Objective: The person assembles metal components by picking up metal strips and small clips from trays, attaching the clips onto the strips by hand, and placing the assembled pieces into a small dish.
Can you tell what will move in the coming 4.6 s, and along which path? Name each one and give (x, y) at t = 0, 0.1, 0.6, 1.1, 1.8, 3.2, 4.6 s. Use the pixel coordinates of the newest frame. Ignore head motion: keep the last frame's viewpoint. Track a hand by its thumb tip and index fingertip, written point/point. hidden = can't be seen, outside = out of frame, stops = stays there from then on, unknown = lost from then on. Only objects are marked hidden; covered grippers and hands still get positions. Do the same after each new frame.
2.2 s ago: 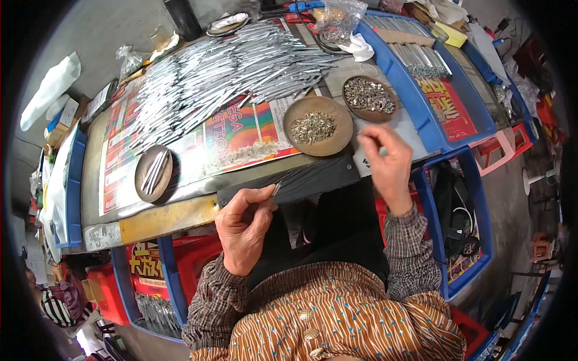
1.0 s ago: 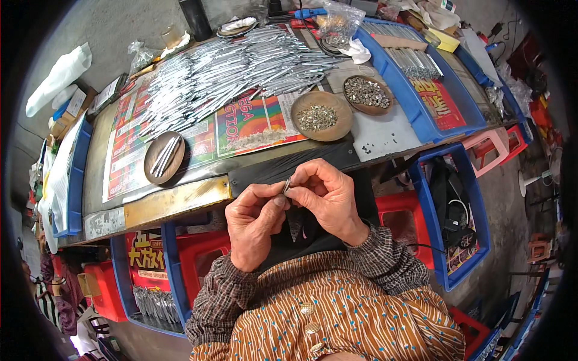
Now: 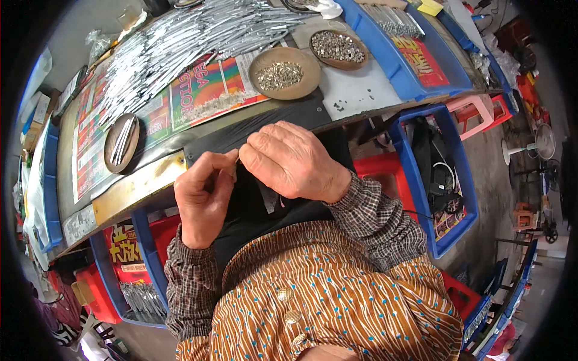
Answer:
thin silver metal strip: (246, 157) (246, 156) (244, 151) (246, 155) (238, 160) (130, 129) hidden
left hand: (230, 169)/(233, 167) (231, 170)/(234, 166) (237, 166)/(241, 154) (239, 166)/(242, 153) (230, 174)/(233, 160) (131, 140)/(131, 139) (234, 69)/(234, 64)
right hand: (254, 165)/(250, 151) (255, 166)/(251, 152) (262, 161)/(256, 144) (250, 156)/(255, 134) (265, 120)/(273, 89) (277, 119)/(281, 110) (280, 128)/(285, 121)

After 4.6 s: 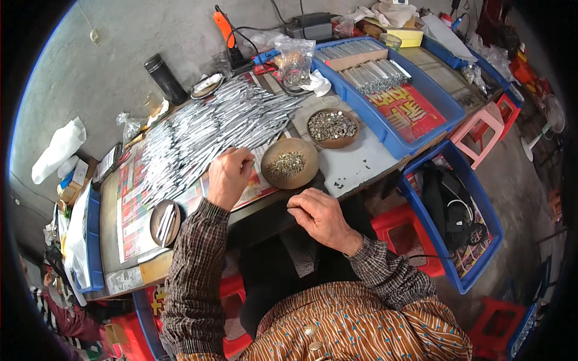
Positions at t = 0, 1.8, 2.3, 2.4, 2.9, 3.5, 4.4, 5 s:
thin silver metal strip: hidden (241, 176) (247, 208) (251, 212) (269, 229) (273, 227) (285, 219) (282, 206)
small brass clip: hidden hidden hidden hidden (272, 222) (275, 222) (288, 216) hidden
left hand: (249, 162)/(248, 158) (236, 179)/(235, 175) (245, 214)/(244, 209) (249, 218)/(248, 212) (265, 233)/(267, 224) (269, 235)/(273, 227) (280, 228)/(280, 217) (271, 219)/(274, 204)
right hand: (291, 210)/(294, 204) (300, 194)/(300, 178) (300, 188)/(302, 180) (301, 186)/(303, 181) (279, 225)/(278, 221) (278, 228)/(278, 225) (285, 221)/(282, 217) (336, 152)/(337, 135)

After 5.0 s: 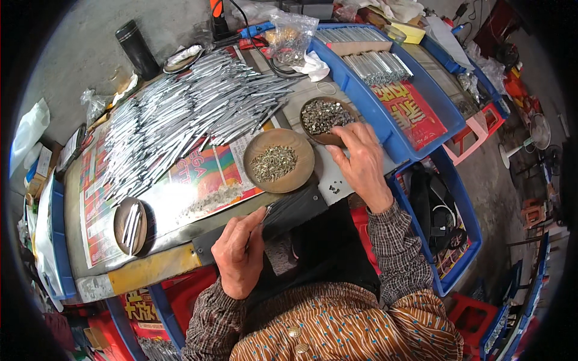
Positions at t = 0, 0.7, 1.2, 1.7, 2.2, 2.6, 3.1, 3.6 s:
thin silver metal strip: (267, 211) (266, 217) (262, 230) (261, 239) (261, 243) (262, 243) (254, 238) (258, 242)
small silver clip: hidden hidden (266, 226) (263, 235) (265, 238) (265, 239) (257, 233) (260, 237)
left hand: (254, 226)/(259, 210) (256, 232)/(258, 222) (257, 243)/(259, 230) (256, 251)/(258, 237) (257, 254)/(259, 242) (254, 253)/(258, 244) (252, 250)/(254, 239) (255, 253)/(255, 241)
right hand: (330, 149)/(334, 130) (331, 148)/(335, 144) (276, 232)/(275, 227) (266, 245)/(267, 238) (267, 244)/(275, 231) (268, 246)/(274, 234) (259, 241)/(264, 234) (263, 225)/(270, 187)

